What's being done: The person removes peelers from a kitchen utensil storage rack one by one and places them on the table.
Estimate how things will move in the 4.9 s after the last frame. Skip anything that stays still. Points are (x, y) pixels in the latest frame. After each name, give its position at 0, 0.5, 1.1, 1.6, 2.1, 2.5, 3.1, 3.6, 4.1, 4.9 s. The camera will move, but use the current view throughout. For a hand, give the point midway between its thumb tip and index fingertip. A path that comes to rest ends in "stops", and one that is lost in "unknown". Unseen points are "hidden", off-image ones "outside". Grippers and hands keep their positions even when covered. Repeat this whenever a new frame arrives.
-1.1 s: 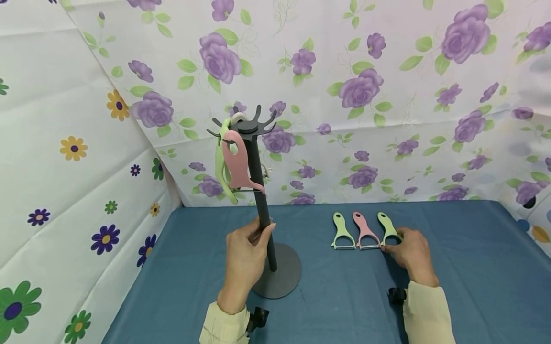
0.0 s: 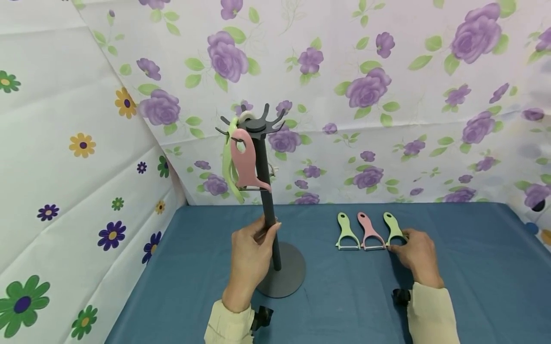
light green peeler: (230, 165) (230, 165) (230, 165) (230, 166) (232, 168) (251, 168) (274, 164) (279, 165) (281, 164) (285, 164)
right hand: (392, 238) (392, 234) (392, 226) (389, 219) (384, 213) (381, 212) (376, 210) (364, 204) (351, 195) (325, 191)

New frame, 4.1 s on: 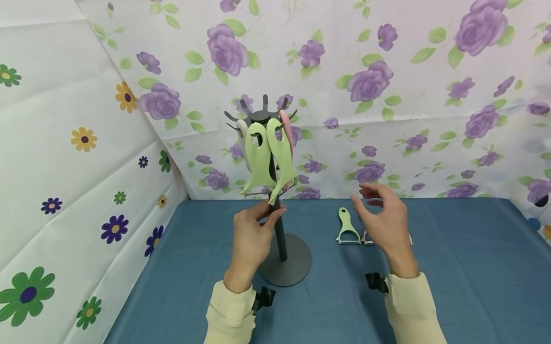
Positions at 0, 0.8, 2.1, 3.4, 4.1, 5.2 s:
light green peeler: (282, 160) (286, 159) (286, 159) (289, 159) (292, 156) (302, 146)
right hand: (351, 190) (326, 187) (295, 185) (286, 185) (291, 184) (299, 175)

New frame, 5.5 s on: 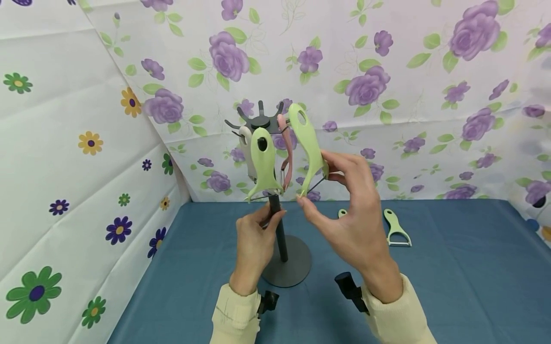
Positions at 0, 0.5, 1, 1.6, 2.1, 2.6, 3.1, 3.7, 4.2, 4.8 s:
light green peeler: (311, 148) (328, 152) (340, 157) (350, 164) (357, 169) (360, 169) (363, 169) (367, 168) (373, 168) (381, 168)
right hand: (306, 176) (320, 178) (329, 184) (340, 189) (346, 192) (349, 192) (352, 191) (357, 190) (362, 189) (370, 188)

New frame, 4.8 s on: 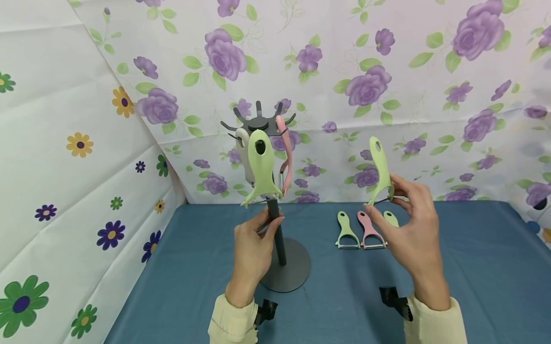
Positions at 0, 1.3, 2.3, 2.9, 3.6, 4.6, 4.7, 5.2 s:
light green peeler: (382, 170) (394, 171) (400, 173) (402, 176) (405, 177) (408, 181) stops
right hand: (371, 191) (383, 189) (389, 190) (392, 192) (395, 193) (399, 195) stops

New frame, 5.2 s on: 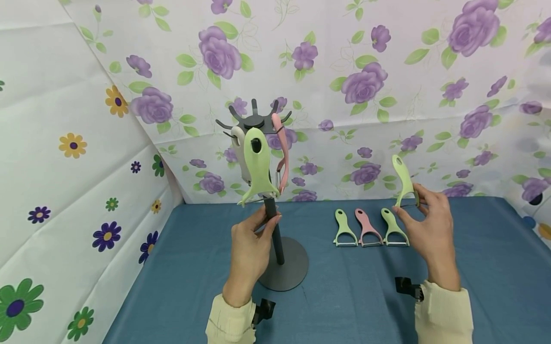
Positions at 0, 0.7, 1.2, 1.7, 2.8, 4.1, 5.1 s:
light green peeler: (405, 181) (406, 185) (408, 187) (409, 189) (412, 196) (415, 205) (415, 212)
right hand: (399, 195) (400, 197) (402, 199) (404, 201) (406, 206) (410, 214) (412, 221)

